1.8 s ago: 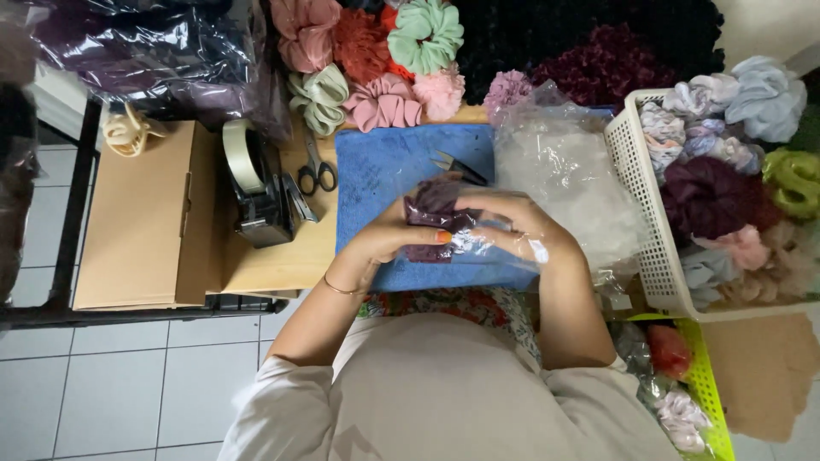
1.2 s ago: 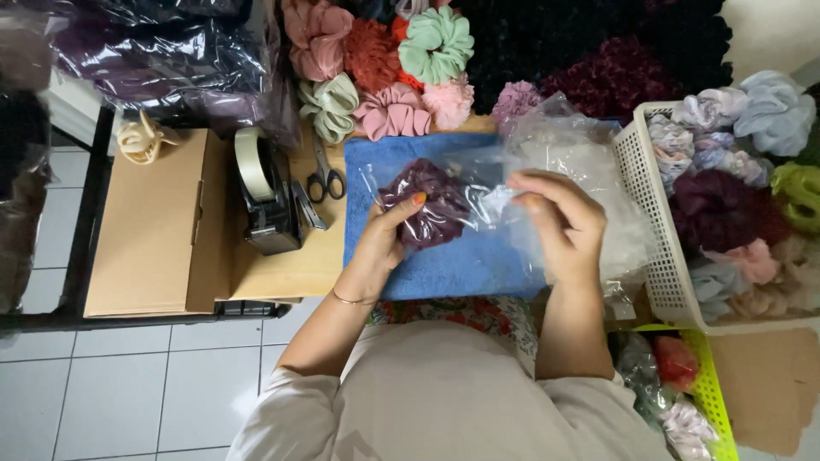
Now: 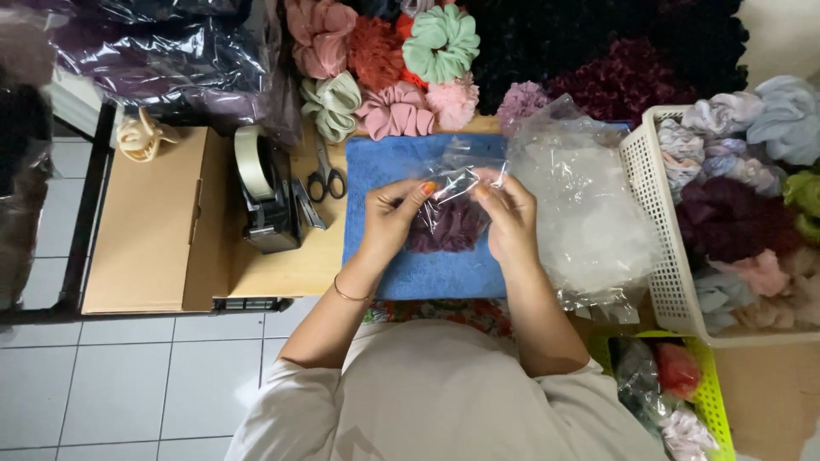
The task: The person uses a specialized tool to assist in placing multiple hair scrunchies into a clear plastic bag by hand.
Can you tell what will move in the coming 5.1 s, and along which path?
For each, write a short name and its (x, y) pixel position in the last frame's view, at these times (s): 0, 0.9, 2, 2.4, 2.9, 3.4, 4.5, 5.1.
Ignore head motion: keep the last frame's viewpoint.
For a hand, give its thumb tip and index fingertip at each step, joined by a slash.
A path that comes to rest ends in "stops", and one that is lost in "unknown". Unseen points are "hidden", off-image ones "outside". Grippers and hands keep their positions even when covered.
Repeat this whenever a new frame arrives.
maroon scrunchie in clear plastic bag: (447, 215) (441, 234) (442, 233) (441, 237) (440, 236) (437, 243) (435, 224) (437, 237)
left hand: (434, 185)/(435, 185) (430, 187)/(438, 199) (439, 211)/(435, 189) (435, 204)/(436, 195) (430, 200)/(432, 188) (421, 223)/(419, 230) (431, 247)/(423, 190) (432, 256)/(426, 188)
right hand: (477, 189)/(476, 174) (501, 191)/(500, 188) (454, 207)/(459, 195) (497, 184)/(494, 179) (442, 221)/(451, 202) (464, 216)/(456, 225) (460, 238)/(495, 168) (457, 227)/(460, 189)

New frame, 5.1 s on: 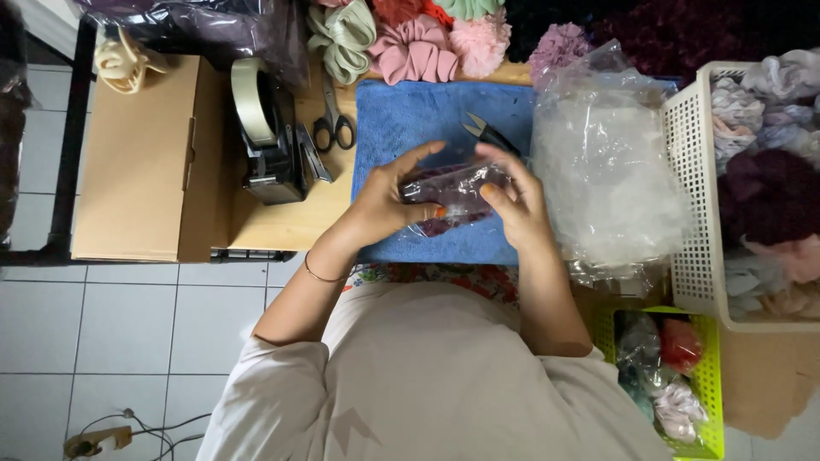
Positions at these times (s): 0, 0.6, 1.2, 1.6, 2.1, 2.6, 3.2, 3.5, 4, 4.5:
maroon scrunchie in clear plastic bag: (452, 197) (507, 181) (448, 231) (463, 219) (606, 284) outside (696, 393) (719, 408) (678, 402) (678, 402)
left hand: (445, 218)/(445, 142) (389, 162)/(415, 181) (446, 195)/(452, 193) (432, 196)/(441, 190) (481, 210)/(512, 204) (455, 185)/(462, 174) (455, 192)/(462, 180) (451, 194)/(458, 183) (444, 192)/(455, 181) (441, 196)/(454, 185)
right hand: (475, 188)/(481, 145) (523, 190)/(526, 196) (429, 249)/(446, 187) (475, 228)/(504, 164) (507, 274)/(559, 219) (744, 432)/(782, 397) (649, 380)/(679, 373) (665, 369)/(706, 359) (642, 352)/(647, 347) (575, 240)/(578, 228)

